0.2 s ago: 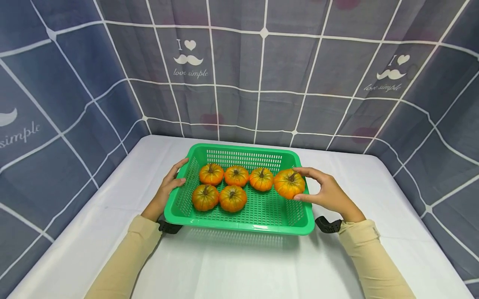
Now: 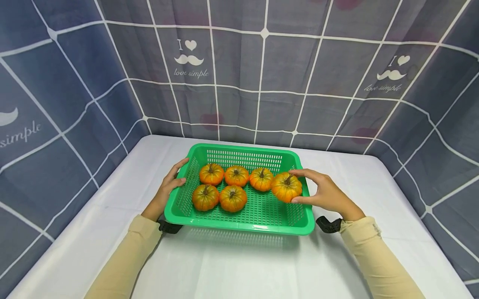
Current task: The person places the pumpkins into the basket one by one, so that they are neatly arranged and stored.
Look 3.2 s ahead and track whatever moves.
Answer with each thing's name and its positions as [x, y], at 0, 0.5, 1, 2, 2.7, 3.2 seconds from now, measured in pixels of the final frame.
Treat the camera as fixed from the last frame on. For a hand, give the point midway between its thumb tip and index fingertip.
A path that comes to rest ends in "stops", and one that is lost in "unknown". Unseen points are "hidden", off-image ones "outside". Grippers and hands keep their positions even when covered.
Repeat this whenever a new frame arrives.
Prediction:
small orange pumpkin: [287, 188] [278, 194] [272, 199] [266, 203] [262, 202] [261, 201]
right hand: [290, 188] [280, 194] [273, 199] [268, 204] [266, 200] [265, 196]

